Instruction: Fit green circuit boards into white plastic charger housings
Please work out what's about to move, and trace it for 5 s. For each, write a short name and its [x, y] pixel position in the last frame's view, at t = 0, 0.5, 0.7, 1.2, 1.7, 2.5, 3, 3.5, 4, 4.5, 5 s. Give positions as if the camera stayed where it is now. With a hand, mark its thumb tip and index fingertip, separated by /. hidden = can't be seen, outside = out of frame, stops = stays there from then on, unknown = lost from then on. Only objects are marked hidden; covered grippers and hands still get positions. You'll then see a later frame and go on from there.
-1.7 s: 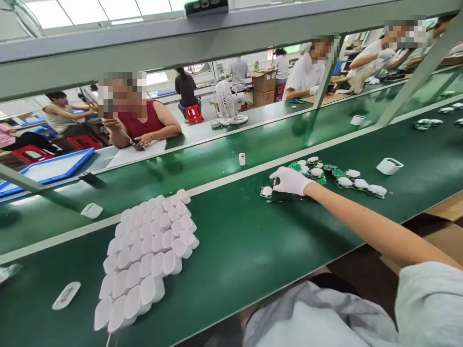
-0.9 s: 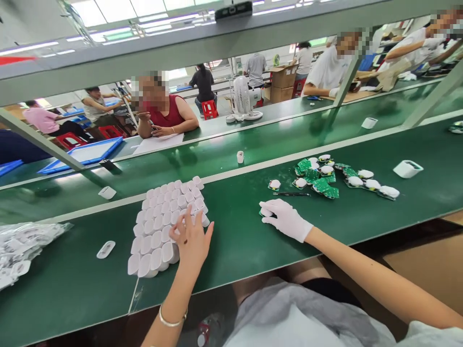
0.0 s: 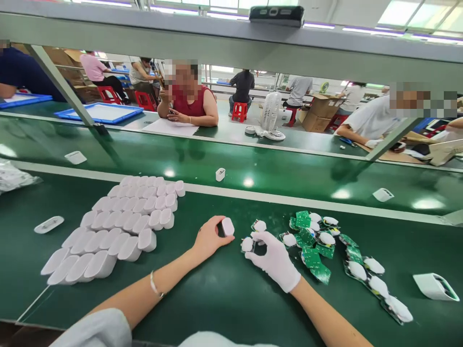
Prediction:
white plastic charger housing: [226, 227] [233, 252] [235, 253] [230, 253] [232, 252] [229, 252] [228, 248] [229, 248] [227, 249] [228, 250] [229, 254]
green circuit board with white cap: [247, 245] [248, 250] [246, 252] [243, 254] [246, 255] [243, 258] [243, 252] [242, 251] [240, 251] [240, 253] [236, 253]
left hand: [231, 235]/[228, 220] [231, 251]/[239, 227] [230, 256]/[236, 228] [230, 251]/[240, 234] [228, 249]/[240, 235] [233, 255]/[242, 236] [231, 249]/[240, 233] [232, 249]/[243, 236] [232, 250]/[242, 237] [233, 252]/[243, 238] [241, 266]/[244, 242]
right hand: [250, 251]/[250, 236] [246, 260]/[256, 245] [242, 263]/[250, 247] [243, 262]/[247, 248] [249, 258]/[242, 239] [242, 265]/[245, 247] [246, 261]/[248, 242] [248, 257]/[243, 251] [247, 258]/[240, 253] [248, 258]/[240, 254] [245, 257]/[240, 234]

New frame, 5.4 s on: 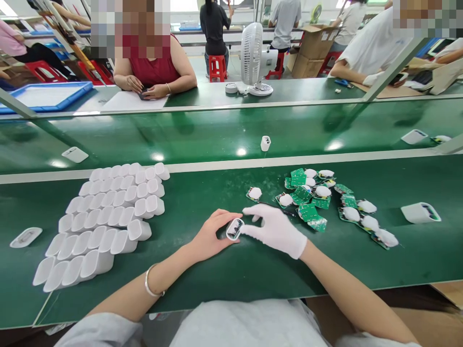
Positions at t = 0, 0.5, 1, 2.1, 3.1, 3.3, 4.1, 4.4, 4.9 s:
white plastic charger housing: [234, 229] [231, 220] [230, 222] [232, 222] [238, 221] [254, 212] [244, 179] [247, 150] [235, 150]
white plastic charger housing: [155, 204] [155, 204] [155, 204] [155, 204] [192, 203] [199, 203] [213, 208] stops
green circuit board with white cap: [255, 194] [255, 194] [255, 194] [255, 194] [255, 194] [255, 194] [255, 194] [255, 194] [245, 191]
black tweezers: [264, 209] [248, 212] [249, 211] [248, 212] [246, 216] stops
left hand: [238, 237]/[243, 217] [233, 232]/[237, 213] [233, 232]/[238, 214] [233, 231]/[239, 216] [167, 209]/[168, 208] [203, 208]/[201, 209] [221, 215]/[215, 200] [223, 219]/[216, 200] [218, 216]/[214, 198]
right hand: [242, 228]/[243, 214] [256, 210]/[247, 210] [255, 210]/[241, 210] [258, 213]/[243, 214] [246, 213]/[238, 211] [258, 201]/[248, 202] [251, 180]/[242, 175] [246, 154]/[248, 144] [245, 199]/[240, 183]

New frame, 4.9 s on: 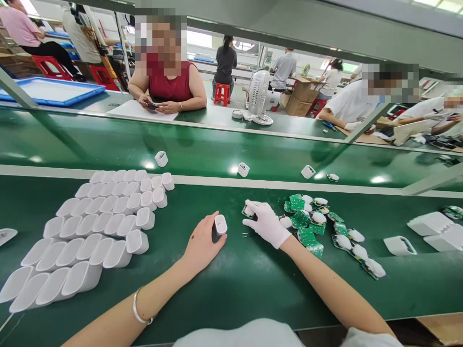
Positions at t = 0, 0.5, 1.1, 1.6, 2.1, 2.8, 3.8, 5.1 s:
white plastic charger housing: [219, 227] [228, 231] [226, 230] [227, 231] [230, 239] [224, 231] [224, 234] [230, 237]
green circuit board with white cap: [249, 210] [241, 231] [233, 231] [231, 233] [237, 241] [237, 236] [234, 236] [230, 236]
left hand: [222, 233]/[220, 214] [229, 242]/[233, 220] [231, 243]/[235, 224] [232, 243]/[235, 226] [232, 246]/[239, 232] [226, 238]/[235, 224] [232, 246]/[234, 228] [232, 247]/[236, 232]
right hand: [248, 218]/[244, 202] [244, 238]/[238, 224] [241, 237]/[232, 224] [238, 241]/[227, 226] [241, 245]/[239, 236] [242, 244]/[241, 230] [237, 243]/[229, 234] [233, 241]/[225, 235]

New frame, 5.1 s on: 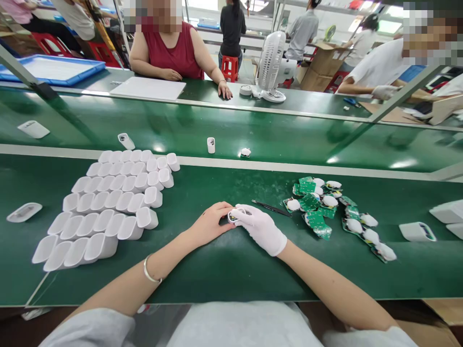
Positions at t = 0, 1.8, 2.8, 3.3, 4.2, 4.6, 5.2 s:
white plastic charger housing: [234, 216] [225, 142] stops
white plastic charger housing: [166, 177] [202, 186] [224, 205] [225, 216] [227, 220] [232, 228] [229, 208]
green circuit board with white cap: [245, 152] hidden [246, 210] [238, 219] [233, 222] [237, 230] [229, 208]
black tweezers: [271, 207] [271, 207] [271, 207] [271, 207] [271, 207] [271, 207] [268, 217]
left hand: [237, 227]/[241, 213] [211, 193]/[204, 178] [224, 212]/[229, 195] [229, 218]/[231, 210] [234, 221]/[234, 213] [243, 240]/[242, 220] [232, 218]/[234, 201]

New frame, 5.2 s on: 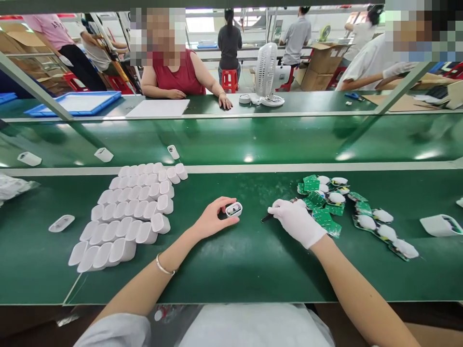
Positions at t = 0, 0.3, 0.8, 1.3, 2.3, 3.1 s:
white plastic charger housing: [233, 209] [234, 210] [235, 212] [240, 218] [245, 216] [270, 163]
green circuit board with white cap: [234, 210] [234, 209] [236, 212] [241, 218] hidden hidden
black tweezers: [271, 216] [259, 218] [276, 202] [272, 201] stops
left hand: [237, 219]/[238, 203] [236, 211]/[237, 207] [240, 222]/[241, 210] [241, 226]/[246, 215] [244, 220]/[246, 212] [235, 211]/[234, 202]
right hand: [279, 212]/[273, 216] [265, 214]/[257, 216] [263, 205]/[262, 202] [265, 205]/[268, 207] [247, 218]/[242, 221] [266, 164]/[264, 168]

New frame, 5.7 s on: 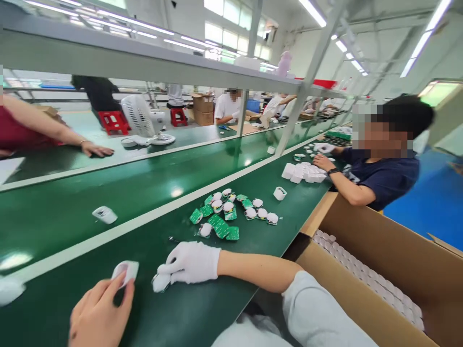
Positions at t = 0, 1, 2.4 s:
white plastic charger housing: [125, 274] [135, 281] [144, 293]
green circuit board with white cap: [161, 281] [166, 280] [167, 273]
left hand: [134, 279]/[134, 272] [145, 288]/[139, 261] [157, 301]/[152, 264]
right hand: [170, 276]/[163, 272] [174, 273]/[172, 271] [168, 282]/[166, 267]

